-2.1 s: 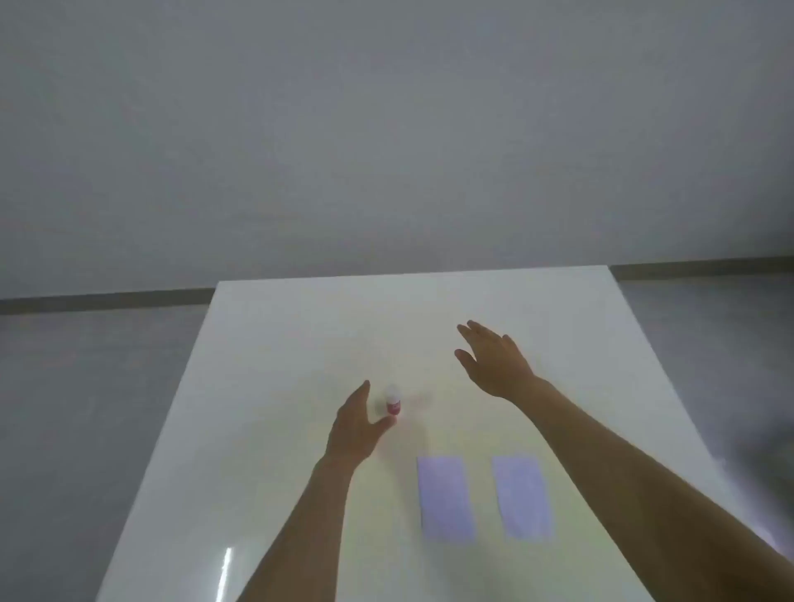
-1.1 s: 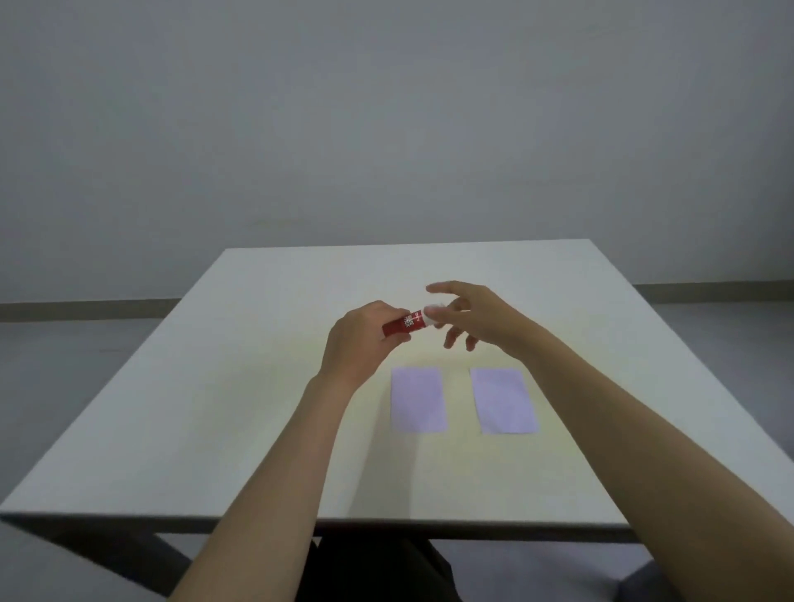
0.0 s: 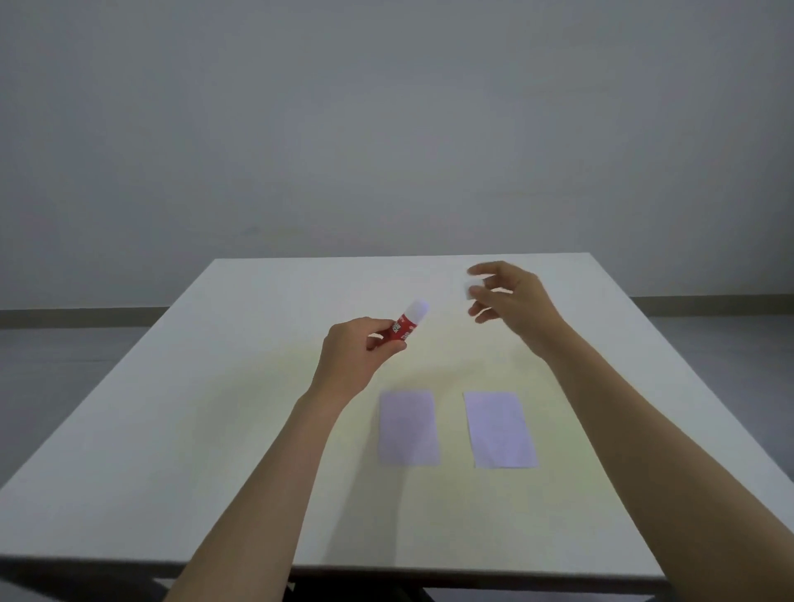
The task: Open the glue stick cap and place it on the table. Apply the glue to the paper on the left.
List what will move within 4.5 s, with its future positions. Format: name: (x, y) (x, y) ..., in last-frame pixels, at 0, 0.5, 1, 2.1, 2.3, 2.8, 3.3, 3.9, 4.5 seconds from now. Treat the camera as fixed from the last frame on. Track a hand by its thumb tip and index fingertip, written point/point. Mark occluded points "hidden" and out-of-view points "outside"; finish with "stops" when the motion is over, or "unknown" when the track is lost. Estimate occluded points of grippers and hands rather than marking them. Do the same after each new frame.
red and white glue stick: (404, 325) (376, 322) (387, 298) (426, 311) (452, 309) (405, 369) (405, 371) (446, 366) (395, 378)
white glue stick cap: (473, 288) (535, 351) (525, 354) stops
left hand: (400, 345)/(401, 330) (387, 332)/(374, 310) (394, 298)/(391, 298) (409, 305)/(414, 299) (408, 396)/(399, 347) (393, 439)/(396, 380) (393, 440)/(395, 378) (393, 447)/(391, 381) (391, 450)/(397, 390)
right hand: (471, 291)/(469, 279) (536, 354)/(527, 344) (404, 324)/(403, 302) (433, 313)/(422, 313) (460, 299)/(456, 306) (400, 368)/(407, 372) (398, 371)/(406, 372) (441, 362)/(449, 366) (385, 379)/(400, 381)

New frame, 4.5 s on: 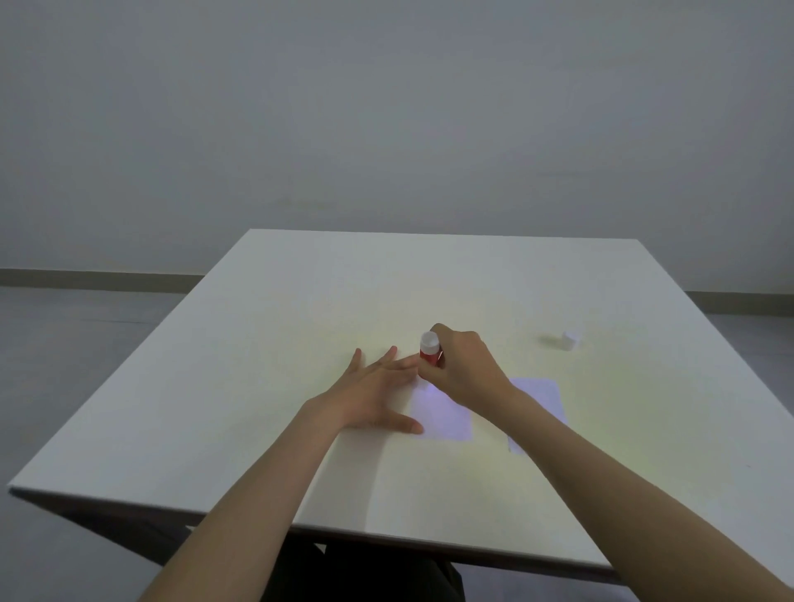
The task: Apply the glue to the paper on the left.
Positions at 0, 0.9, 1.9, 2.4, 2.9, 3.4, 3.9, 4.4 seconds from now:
red and white glue stick: (431, 355) (473, 384) (466, 364) (490, 364) (468, 361) (464, 390) (487, 356) (452, 353)
left hand: (423, 426)/(430, 368) (423, 427)/(421, 359) (425, 427)/(431, 353) (425, 426)/(441, 375) (423, 426)/(444, 376) (424, 425)/(441, 368) (423, 425)/(440, 371) (455, 363)/(460, 346)
right hand: (421, 355)/(436, 358) (468, 384)/(479, 385) (461, 362)/(470, 367) (485, 359)/(493, 367) (462, 362)/(472, 363) (458, 393)/(475, 399) (494, 344)/(492, 350) (460, 348)/(451, 357)

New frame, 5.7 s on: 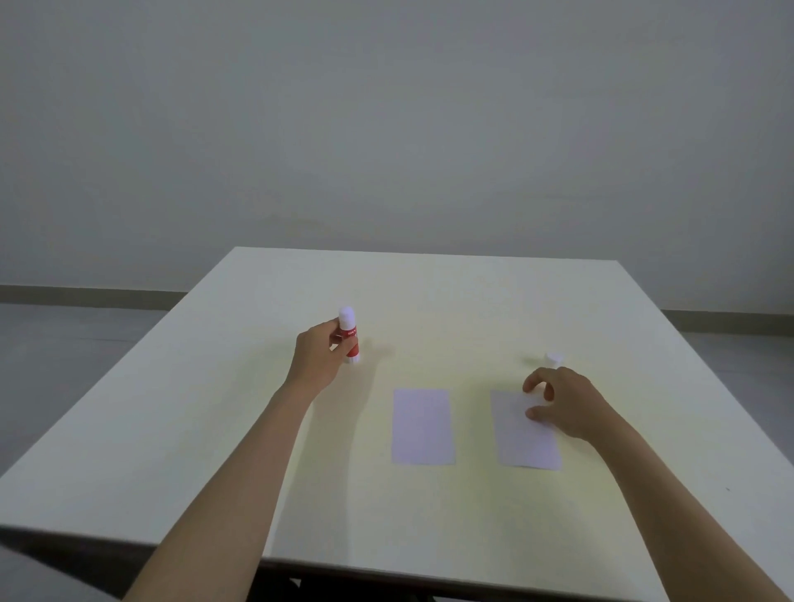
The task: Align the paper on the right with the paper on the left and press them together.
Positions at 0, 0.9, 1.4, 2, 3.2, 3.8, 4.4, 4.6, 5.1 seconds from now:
pale lavender paper sheet: (525, 429) (471, 383) (422, 417) (423, 423) (424, 427) stops
left hand: (348, 337)/(351, 352) (444, 366)/(447, 369) (396, 403)/(400, 407) (400, 414)/(399, 419) (411, 440)/(411, 391) (411, 440)/(391, 370) (411, 439)/(390, 369) (411, 440)/(393, 373) (410, 450)/(410, 395)
right hand: (529, 411)/(527, 391) (484, 361)/(486, 344) (444, 406)/(453, 414) (448, 415)/(453, 424) (452, 419)/(453, 417) (453, 409)/(456, 397) (452, 409)/(450, 395) (452, 410)/(450, 393) (464, 421)/(444, 408)

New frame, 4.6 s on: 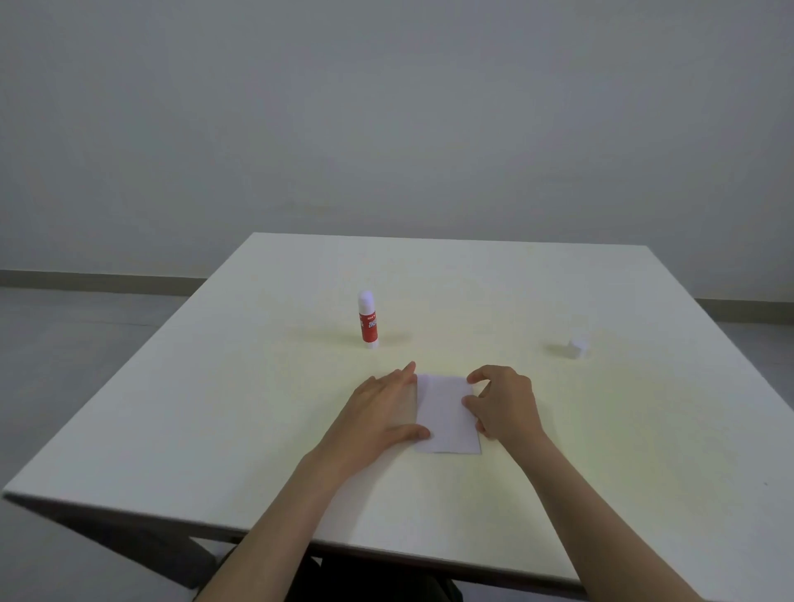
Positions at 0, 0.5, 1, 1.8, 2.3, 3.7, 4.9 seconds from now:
left hand: (431, 426)/(413, 359) (430, 435)/(430, 381) stops
right hand: (473, 396)/(470, 380) (486, 408)/(465, 394) (506, 475)/(475, 465) (502, 466)/(469, 464) (478, 412)/(453, 405) (506, 431)/(468, 418) (483, 422)/(454, 406)

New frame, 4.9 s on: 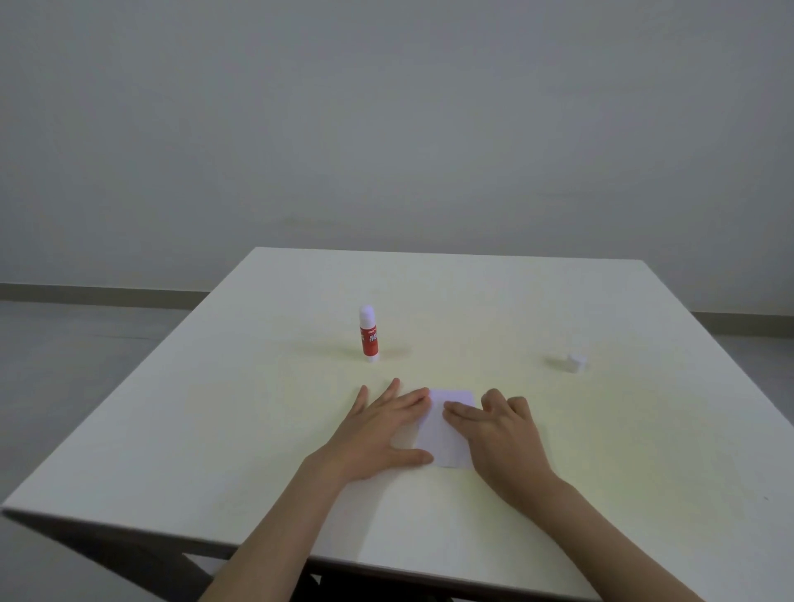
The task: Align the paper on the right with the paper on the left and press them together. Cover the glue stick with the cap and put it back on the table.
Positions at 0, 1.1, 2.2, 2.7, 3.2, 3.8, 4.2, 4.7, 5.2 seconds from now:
red and white glue stick: (368, 334) (368, 334) (388, 331) (411, 343) (418, 345) (420, 341) (425, 343) (425, 343) (382, 317)
white glue stick cap: (576, 362) (576, 362) (506, 342) (453, 328) (443, 336) (442, 333) (449, 334) (453, 330) (382, 292)
left hand: (430, 451)/(429, 391) (429, 445)/(427, 391) (401, 325)/(405, 320) (422, 346)/(422, 313) (430, 352)/(432, 321) (436, 347)/(436, 318) (441, 351)/(441, 325) (447, 350)/(443, 324) (385, 309)/(382, 315)
right hand: (484, 436)/(454, 419) (499, 431)/(468, 410) (509, 352)/(507, 334) (449, 344)/(454, 326) (444, 344)/(438, 330) (435, 325)/(454, 344) (443, 312)/(464, 349) (442, 332)/(444, 327) (482, 343)/(482, 343)

